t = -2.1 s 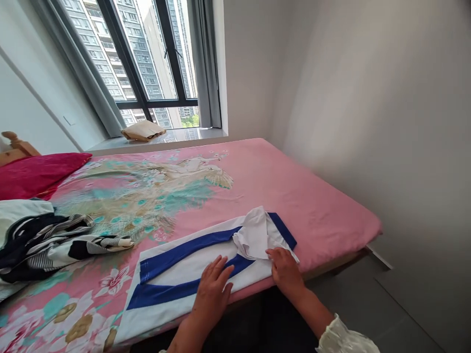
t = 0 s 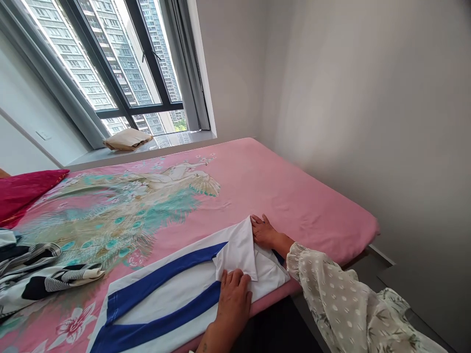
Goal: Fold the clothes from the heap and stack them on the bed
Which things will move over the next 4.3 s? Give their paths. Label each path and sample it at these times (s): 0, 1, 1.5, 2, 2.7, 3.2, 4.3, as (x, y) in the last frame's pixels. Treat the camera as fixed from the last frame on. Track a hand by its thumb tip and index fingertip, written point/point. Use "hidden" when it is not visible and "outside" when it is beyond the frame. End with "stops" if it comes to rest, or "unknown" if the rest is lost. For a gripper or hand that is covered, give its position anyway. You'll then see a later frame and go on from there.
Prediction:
white polo shirt with blue collar: (193, 282) (191, 279) (190, 285) (192, 288) stops
left hand: (243, 293)/(252, 283) (219, 251)/(217, 243) (203, 260)/(208, 246) (209, 277)/(213, 275) (209, 272)/(210, 260) (230, 268)/(228, 250) (191, 297)/(184, 276)
right hand: (250, 233)/(244, 225) (232, 237)/(233, 226) (245, 233)/(244, 225) (235, 281)/(232, 273) (239, 281)/(240, 284) (246, 257)/(245, 241) (223, 278)/(226, 254)

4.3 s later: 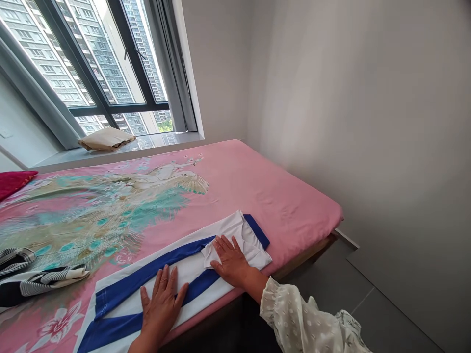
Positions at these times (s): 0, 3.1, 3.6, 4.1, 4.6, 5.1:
white polo shirt with blue collar: (179, 277) (225, 249) (224, 249) (224, 249) (225, 250) (225, 257)
left hand: (181, 287)/(174, 269) (235, 245)/(230, 231) (235, 244)/(231, 230) (237, 248)/(232, 233) (242, 269)/(232, 244) (198, 309)/(195, 284)

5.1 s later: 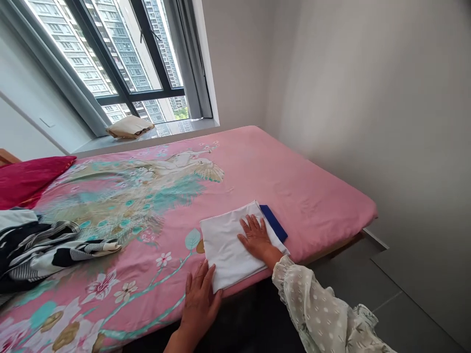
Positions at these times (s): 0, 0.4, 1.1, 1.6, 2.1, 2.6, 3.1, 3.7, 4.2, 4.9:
left hand: (215, 288)/(213, 266) (221, 286)/(221, 264) (221, 297)/(223, 273) (215, 305)/(222, 277) (208, 295)/(209, 275) (224, 233)/(216, 222) unknown
right hand: (239, 235)/(241, 220) (239, 235)/(241, 221) (222, 248)/(219, 234) (197, 236)/(199, 223) (199, 244)/(198, 234) (234, 222)/(237, 211) (239, 237)/(241, 225) (211, 302)/(209, 275) (215, 295)/(208, 275) (230, 269)/(220, 263)

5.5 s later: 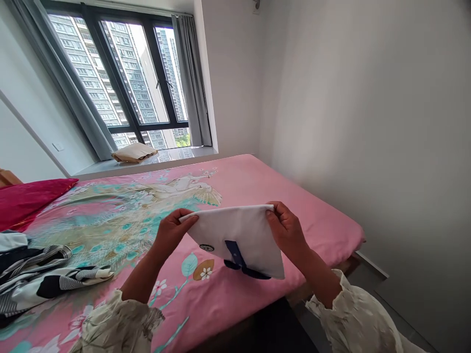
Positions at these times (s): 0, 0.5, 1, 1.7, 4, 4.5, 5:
white polo shirt with blue collar: (238, 239) (229, 268) (231, 273) (232, 273) (222, 260) (226, 275) (226, 273)
left hand: (197, 216)/(193, 217) (201, 215)/(197, 214) (194, 296)/(192, 299) (203, 289)/(200, 284) (194, 291)/(192, 289) (191, 313)/(191, 310) (194, 240)/(198, 236)
right hand: (267, 211)/(264, 212) (261, 223)/(259, 222) (254, 232)/(252, 225) (251, 235)/(251, 233) (252, 268)/(254, 272) (264, 283)/(270, 290) (229, 230)/(228, 231)

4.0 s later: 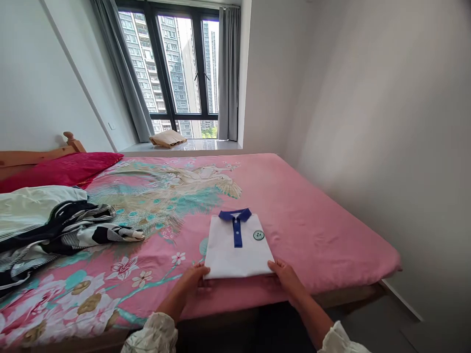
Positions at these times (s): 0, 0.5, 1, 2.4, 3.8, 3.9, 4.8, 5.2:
white polo shirt with blue collar: (238, 246) (239, 261) (239, 261) (239, 254) stops
left hand: (211, 266)/(209, 264) (205, 285)/(204, 282) (213, 223)/(216, 221) (213, 226)/(215, 228) (218, 222)/(218, 225) (215, 222)/(216, 222) (232, 243)/(228, 230) (223, 262)/(223, 247)
right hand: (266, 261)/(268, 265) (275, 278)/(280, 286) (248, 221)/(246, 221) (226, 218)/(222, 219) (250, 221)/(250, 222) (254, 219)/(252, 220) (249, 241)/(251, 229) (255, 257)/(255, 239)

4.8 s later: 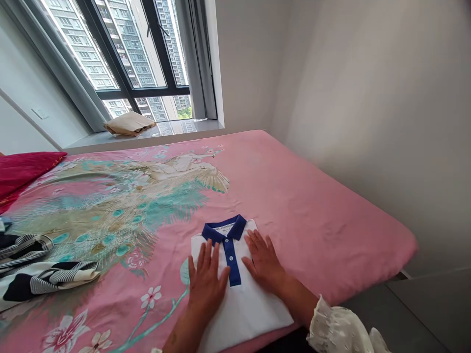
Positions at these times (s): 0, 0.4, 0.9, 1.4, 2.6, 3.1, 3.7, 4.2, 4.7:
white polo shirt with blue collar: (235, 282) (234, 284) (236, 286) (234, 286) hidden hidden (342, 225) (353, 222) (343, 224)
left hand: (222, 266)/(216, 246) (212, 301)/(210, 275) outside/(175, 326) (194, 333)/(200, 327) unknown
right hand: (245, 257)/(245, 237) (255, 284)/(252, 256) (295, 306)/(294, 289) (278, 314)/(275, 310) unknown

